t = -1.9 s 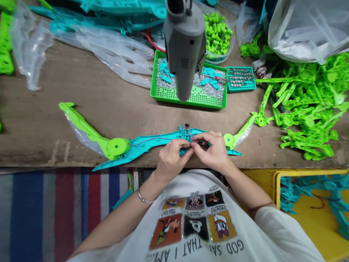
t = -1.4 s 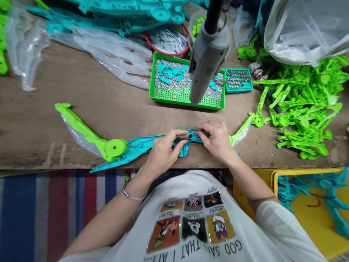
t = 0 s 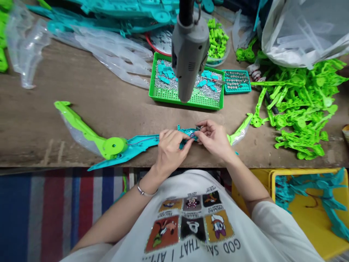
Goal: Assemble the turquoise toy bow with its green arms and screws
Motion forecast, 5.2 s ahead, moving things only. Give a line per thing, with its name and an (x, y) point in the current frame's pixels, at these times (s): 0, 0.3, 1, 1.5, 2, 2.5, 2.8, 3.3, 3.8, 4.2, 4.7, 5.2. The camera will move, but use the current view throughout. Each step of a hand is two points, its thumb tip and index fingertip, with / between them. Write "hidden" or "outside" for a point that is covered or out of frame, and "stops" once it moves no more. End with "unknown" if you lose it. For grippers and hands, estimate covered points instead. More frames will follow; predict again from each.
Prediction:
left hand: (192, 139)/(188, 141) (189, 142)/(192, 143) (190, 136)/(189, 134) (189, 135)/(188, 134) (192, 137)/(191, 140) (185, 141)/(193, 136) (186, 146)/(193, 137) (189, 151)/(191, 137) stops
right hand: (195, 133)/(195, 127) (192, 136)/(190, 125) (197, 131)/(191, 131) (192, 139)/(188, 134) (198, 132)/(193, 131) (197, 133)/(192, 132) (196, 132)/(189, 130) (192, 131)/(189, 128) (192, 132)/(189, 132) (192, 131)/(189, 132) (197, 129)/(187, 124) (192, 135)/(190, 136)

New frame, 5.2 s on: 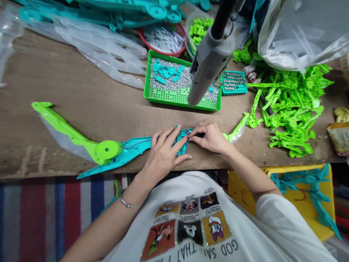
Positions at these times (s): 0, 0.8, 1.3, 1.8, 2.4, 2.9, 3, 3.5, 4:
turquoise bow body with green arms: (149, 143) (187, 134) (182, 131) (181, 132) (181, 131) (181, 136) (182, 135) (168, 138) (164, 138)
left hand: (189, 155)/(187, 138) (188, 152)/(190, 138) (188, 152)/(194, 137) (188, 152)/(195, 136) (187, 151)/(195, 136) (190, 152)/(191, 136) (187, 155)/(186, 141) (190, 161)/(193, 149) (195, 155)/(194, 140)
right hand: (190, 138)/(188, 139) (219, 132)/(215, 132) (207, 141)/(204, 143) (216, 141)/(210, 141) (209, 139)/(210, 133) (199, 138)/(191, 136) (199, 138)/(191, 136) (202, 140)/(191, 136) (202, 141)/(191, 135)

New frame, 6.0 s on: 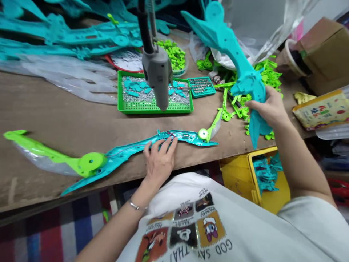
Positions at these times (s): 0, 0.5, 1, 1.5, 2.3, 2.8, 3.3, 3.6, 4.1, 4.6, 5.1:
turquoise bow body with green arms: (155, 139) (154, 142) (152, 142) (142, 146) (132, 155) (139, 153) (134, 157) (138, 155) (155, 150) stops
turquoise bow cover shell: (248, 79) (224, 111) (259, 113) (163, 133) (153, 143) (154, 145) (151, 147) (152, 147) (160, 144) stops
left hand: (171, 152)/(178, 138) (169, 157)/(178, 145) (171, 156)/(178, 144) (170, 156)/(177, 145) (174, 161)/(177, 146) (176, 166)/(177, 150) (55, 178)/(24, 174) (70, 164)/(47, 152) (164, 144)/(166, 131) (144, 153)/(157, 136) (144, 153)/(155, 139)
right hand: (244, 101)/(252, 97) (222, 132)/(224, 129) (241, 135)/(237, 123) (189, 143)/(176, 125) (178, 147)/(167, 132) (178, 149)/(167, 135) (178, 151)/(166, 134) (178, 150)/(165, 133) (176, 162)/(176, 158) (169, 161)/(172, 154) (170, 166)/(176, 162)

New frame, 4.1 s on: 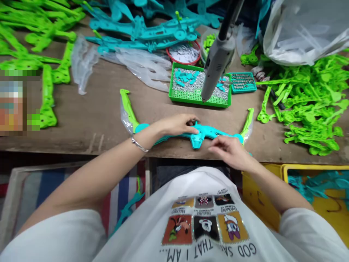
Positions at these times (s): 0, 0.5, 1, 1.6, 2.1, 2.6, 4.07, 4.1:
left hand: (200, 132)/(201, 121) (182, 136)/(195, 124) (182, 136)/(192, 126) (183, 136)/(193, 126) (184, 137)/(193, 126) (181, 137)/(193, 125) (180, 152)/(189, 142) (180, 152)/(189, 142)
right hand: (209, 151)/(208, 148) (202, 148)/(203, 143) (202, 153)/(207, 151) (184, 161)/(187, 138) (184, 154)/(190, 136) (184, 156)/(189, 138) (187, 157)/(190, 136) (187, 157)/(190, 136)

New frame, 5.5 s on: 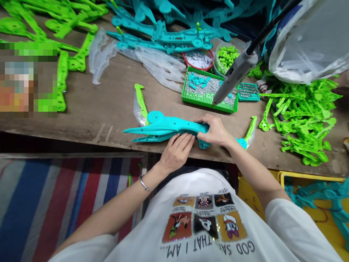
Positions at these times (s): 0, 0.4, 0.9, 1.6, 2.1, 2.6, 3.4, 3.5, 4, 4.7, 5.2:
turquoise bow body with green arms: (166, 138) (163, 138) (163, 139) (162, 139) (181, 136) (182, 136) (198, 135) (198, 133) (200, 133) (209, 123) (208, 122)
turquoise bow cover shell: (194, 127) (194, 127) (195, 128) (194, 129) (192, 131) (192, 131) (204, 134) (205, 132) (205, 131) (210, 121) (209, 120)
left hand: (187, 148)/(197, 137) (192, 146)/(196, 135) (192, 145)/(196, 135) (186, 146)/(195, 135) (160, 128)/(157, 113) (170, 125)/(168, 116) (209, 133)/(207, 127) (210, 131)/(208, 124) (237, 126)/(226, 127) (254, 134)/(235, 133) (252, 132)/(232, 130)
right hand: (200, 133)/(193, 123) (201, 132)/(193, 123) (200, 133)/(193, 123) (199, 134)/(193, 124) (198, 136)/(192, 127) (197, 135)/(191, 127) (208, 146)/(205, 143) (208, 141)/(204, 141) (203, 135)/(201, 137) (243, 141)/(234, 139) (254, 139)/(241, 141)

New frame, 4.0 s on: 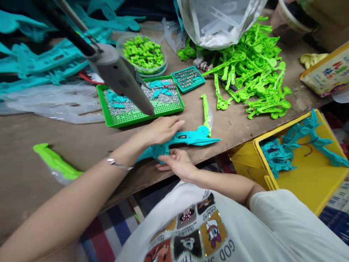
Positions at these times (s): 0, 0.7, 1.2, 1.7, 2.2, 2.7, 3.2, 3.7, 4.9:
turquoise bow body with green arms: (153, 156) (152, 142) (151, 142) (144, 141) (121, 149) (102, 156) stops
turquoise bow cover shell: (158, 150) (152, 139) (151, 139) (145, 138) (124, 144) (104, 151) (106, 150) stops
grey electric screwdriver: (119, 76) (119, 76) (119, 76) (119, 76) (119, 76) (119, 76) (119, 64) (134, 66) (126, 56)
left hand: (188, 126)/(183, 130) (211, 122)/(197, 129) (209, 121)/(193, 127) (202, 120)/(191, 130) (173, 127)/(170, 135) (169, 140)/(170, 141) (167, 140)/(168, 140) (169, 142)/(168, 140) (168, 139)/(167, 140)
right hand: (155, 156)/(162, 155) (201, 138)/(195, 139) (211, 129)/(204, 135) (207, 131)/(199, 137) (190, 142)/(190, 154) (179, 146)/(188, 154) (131, 101)/(127, 81) (129, 84)/(135, 77) (123, 87)/(136, 79)

